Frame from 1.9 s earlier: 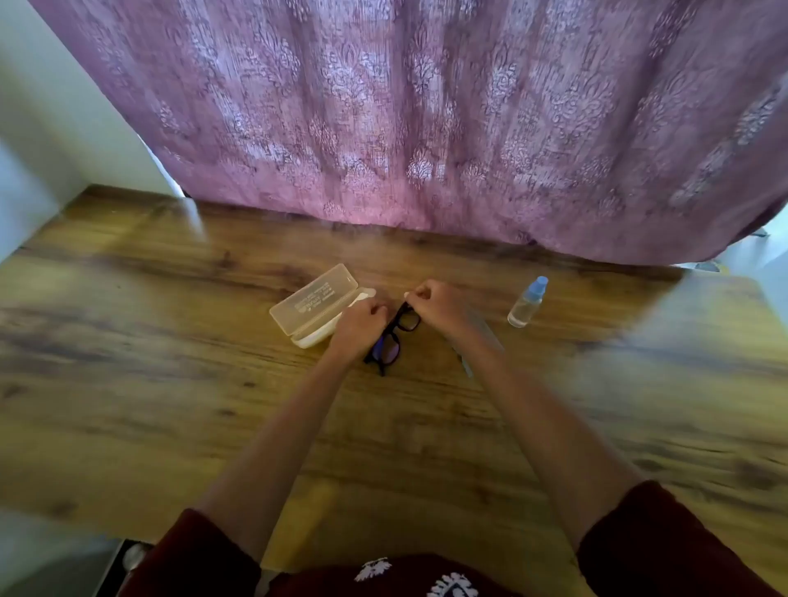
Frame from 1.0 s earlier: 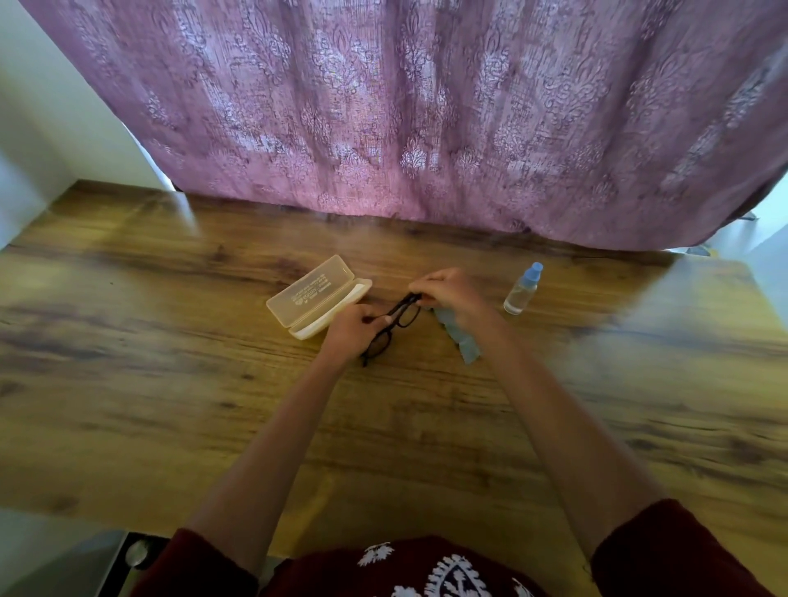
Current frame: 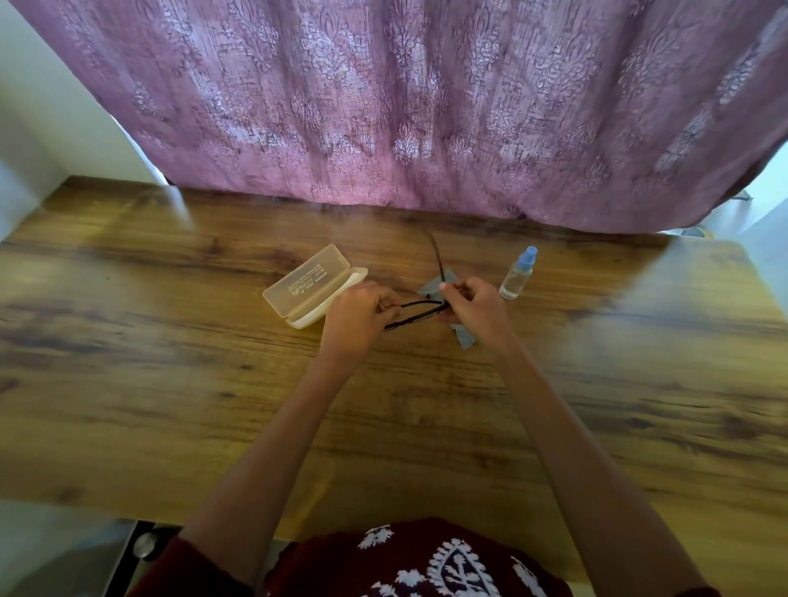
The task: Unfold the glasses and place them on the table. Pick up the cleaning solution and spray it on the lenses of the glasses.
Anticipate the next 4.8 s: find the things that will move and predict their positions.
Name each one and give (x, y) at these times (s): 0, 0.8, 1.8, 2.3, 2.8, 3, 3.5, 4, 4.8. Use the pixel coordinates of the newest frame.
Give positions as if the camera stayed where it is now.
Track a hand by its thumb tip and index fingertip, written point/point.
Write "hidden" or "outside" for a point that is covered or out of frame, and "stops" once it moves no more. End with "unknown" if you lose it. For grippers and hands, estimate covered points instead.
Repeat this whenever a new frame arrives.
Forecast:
black-framed glasses: (404, 313) (419, 297) (440, 257) (426, 252) (426, 244) (432, 236) (444, 211) (442, 201) (448, 216)
small clear spray bottle with blue top: (518, 273) (518, 273) (522, 270) (512, 264) (471, 287) (473, 285) (469, 240) (463, 236) (501, 234)
left hand: (400, 308)/(398, 303) (354, 266)/(373, 256) (380, 272)/(383, 258) (369, 269)/(372, 259) (366, 264)/(372, 250) (369, 255)/(373, 245) (387, 222)/(391, 207) (386, 211)/(387, 198) (376, 228)/(382, 208)
right hand: (440, 286)/(443, 294) (464, 273)/(461, 277) (509, 273)/(536, 244) (508, 258)/(522, 233) (463, 276)/(454, 238) (450, 278)/(459, 231) (446, 239)/(450, 187) (441, 248)/(442, 186) (484, 242)/(488, 189)

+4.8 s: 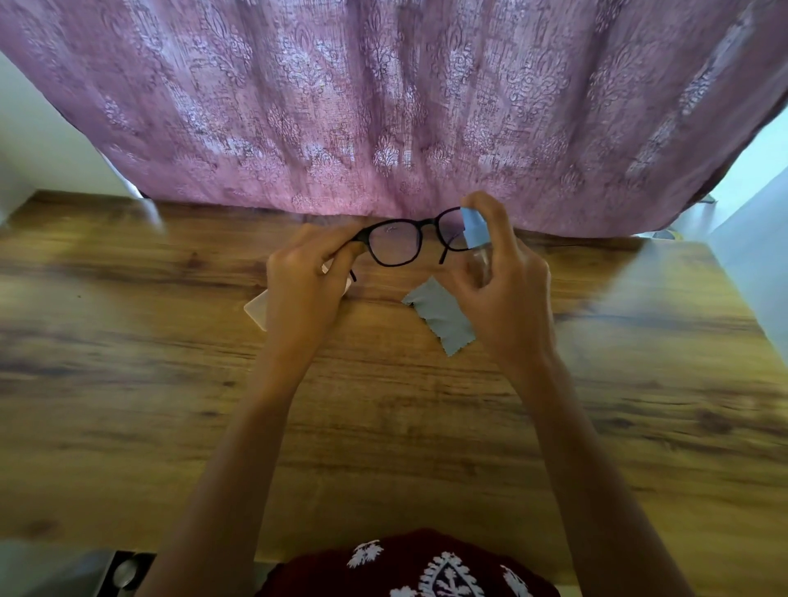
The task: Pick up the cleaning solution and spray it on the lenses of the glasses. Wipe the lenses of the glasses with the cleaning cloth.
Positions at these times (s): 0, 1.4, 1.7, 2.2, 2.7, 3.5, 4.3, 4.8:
black-framed glasses: (427, 228) (422, 250) (417, 257) (416, 259) (413, 256) (430, 257) (437, 256) (436, 253)
small clear spray bottle with blue top: (479, 246) (507, 289) (510, 301) (510, 308) stops
grey cleaning cloth: (441, 315) (441, 315) (441, 315) (441, 315) (435, 310) (417, 298) (409, 286) (405, 283)
left hand: (357, 242)/(362, 221) (352, 262)/(357, 247) (347, 271)/(354, 256) (345, 273)/(352, 259) (344, 271)/(351, 256) (367, 272)/(370, 258) (377, 276)/(385, 265) (372, 271)/(383, 260)
right hand: (464, 253)/(466, 201) (493, 294)/(508, 282) (492, 304)/(509, 298) (482, 314)/(493, 310) (453, 325)/(459, 322) (428, 284)/(428, 273) (409, 289)/(409, 269) (405, 283)/(406, 265)

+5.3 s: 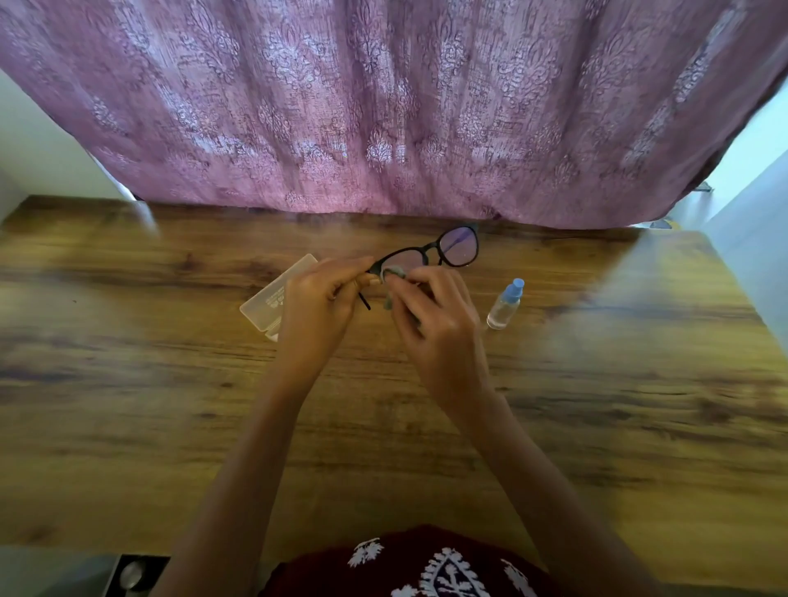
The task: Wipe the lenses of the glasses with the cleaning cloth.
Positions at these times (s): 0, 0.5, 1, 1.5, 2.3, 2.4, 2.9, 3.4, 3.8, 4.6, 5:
black-framed glasses: (430, 250) (432, 250) (425, 248) (422, 245) (431, 249) (427, 248) (429, 247) (428, 247) (429, 250) (424, 251) (412, 257)
grey cleaning cloth: (394, 282) (403, 292) (418, 309) (426, 306) (398, 271) (411, 268) (401, 265) (394, 272) (409, 301) (403, 270) (471, 272)
left hand: (359, 272)/(369, 260) (362, 271)/(371, 261) (355, 271)/(364, 261) (349, 270)/(355, 252) (366, 274)/(376, 257) (362, 272)/(369, 256) (362, 274)/(372, 257) (359, 273)/(370, 259) (356, 276)/(367, 261) (352, 280)/(365, 261) (336, 283)/(346, 263)
right hand: (397, 285)/(398, 268) (402, 289)/(402, 272) (410, 293)/(409, 278) (416, 292)/(416, 274) (402, 271)/(402, 259) (416, 267)/(416, 253) (404, 266)/(405, 255) (396, 275)/(395, 268) (407, 293)/(407, 281) (411, 270)/(409, 258) (488, 259)/(486, 247)

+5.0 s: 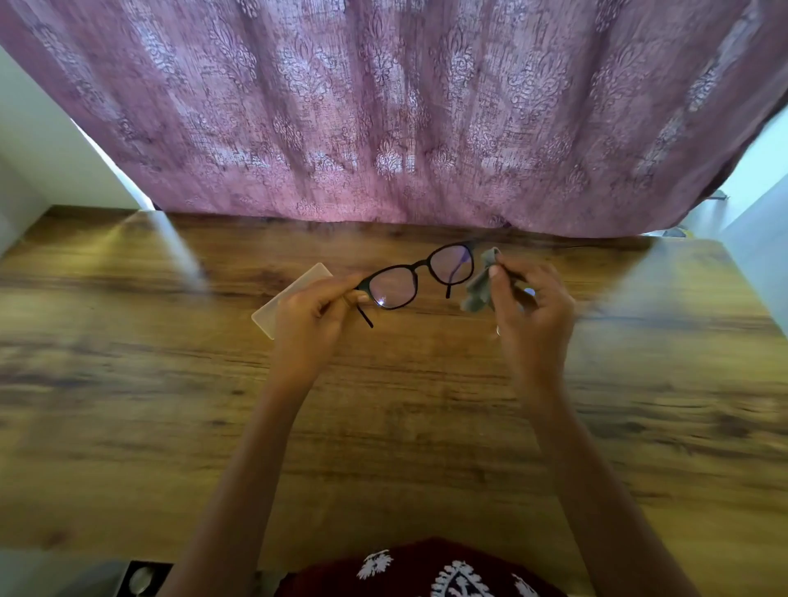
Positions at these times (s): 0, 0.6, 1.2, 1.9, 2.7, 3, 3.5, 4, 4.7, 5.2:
black-framed glasses: (422, 267) (426, 289) (421, 279) (417, 275) (406, 267) (414, 271) (416, 274) (410, 274) (409, 280) (411, 281)
grey cleaning cloth: (481, 283) (477, 285) (468, 286) (433, 282) (462, 303) (446, 256) (453, 266) (451, 267) (428, 287) (430, 289)
left hand: (347, 293)/(356, 273) (387, 276)/(403, 269) (416, 274)/(412, 289) (411, 267)/(404, 286) (398, 259)/(385, 282) (408, 263)/(395, 283) (409, 263)/(393, 286) (405, 263)/(392, 287) (403, 270)/(392, 292) (406, 271)/(394, 293)
right hand: (498, 269)/(497, 258) (477, 274)/(481, 257) (458, 278)/(473, 261) (438, 295)/(439, 271) (456, 282)/(458, 260) (452, 272)/(451, 245) (466, 273)/(465, 249) (465, 277)/(467, 254) (436, 303)/(432, 275) (443, 304)/(438, 277)

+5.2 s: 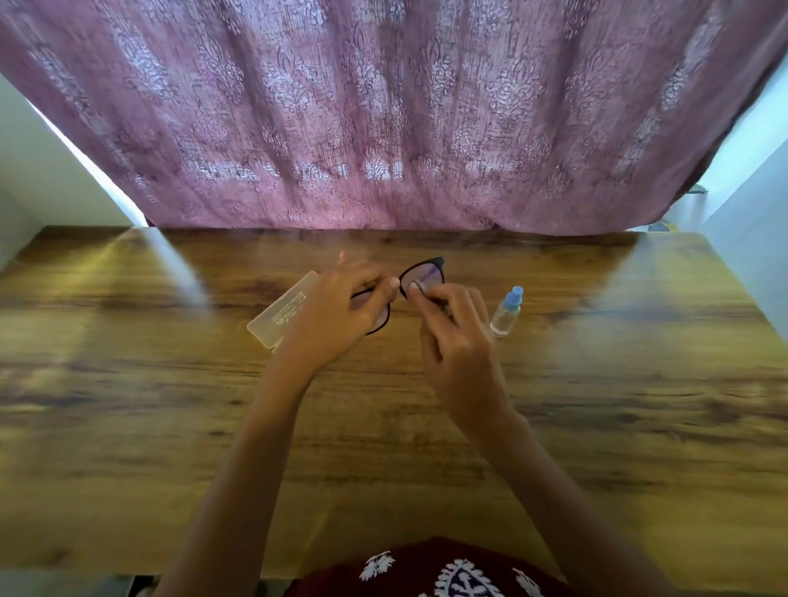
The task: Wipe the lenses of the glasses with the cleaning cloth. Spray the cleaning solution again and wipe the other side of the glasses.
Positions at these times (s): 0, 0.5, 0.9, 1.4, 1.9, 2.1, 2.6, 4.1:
black-framed glasses: (400, 283) (399, 285) (387, 279) (390, 285) (400, 287) (403, 295) (391, 290) (415, 273)
small clear spray bottle with blue top: (506, 311) (506, 311) (506, 311) (506, 311) (506, 311) (506, 311) hidden (439, 298)
grey cleaning cloth: (419, 289) (417, 290) (458, 302) (456, 345) (464, 359) stops
left hand: (394, 273)/(384, 296) (395, 279)/(388, 304) (379, 275)/(374, 296) (378, 281)/(377, 292) (374, 278)/(383, 271) (389, 282)/(387, 269) (357, 275)/(354, 269) (361, 272)/(365, 258)
right hand: (432, 304)/(426, 278) (430, 307)/(423, 280) (467, 297)/(464, 273) (454, 332)/(451, 320) (440, 261)/(432, 257) (407, 270)/(406, 270) (457, 294)/(462, 292) (413, 301)/(425, 257)

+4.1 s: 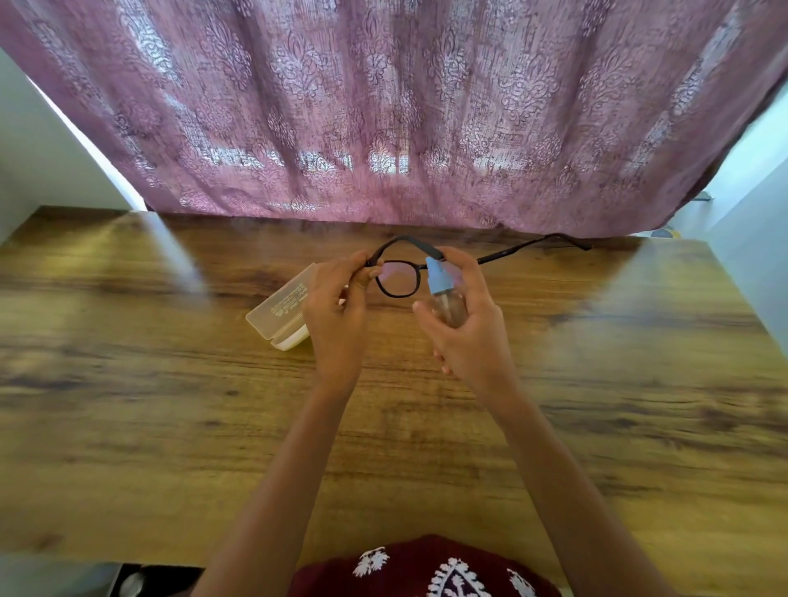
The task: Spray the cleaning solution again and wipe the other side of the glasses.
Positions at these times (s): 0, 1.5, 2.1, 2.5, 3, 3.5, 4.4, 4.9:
small clear spray bottle with blue top: (447, 297) (480, 286) (488, 299) (509, 315) (514, 328) (518, 320) stops
grey cleaning cloth: (467, 359) (467, 359) (467, 359) (467, 359) (467, 359) (463, 350) (469, 305) (476, 287)
left hand: (365, 267)/(370, 252) (361, 269)/(368, 249) (355, 269)/(361, 251) (348, 273)/(360, 250) (355, 275)/(360, 256) stops
right hand: (417, 298)/(432, 253) (459, 301)/(461, 247) (467, 303)/(466, 267) (499, 316)/(523, 280) (501, 326)/(513, 316) (451, 350)/(467, 332) (464, 280)/(468, 283) (462, 278)/(473, 272)

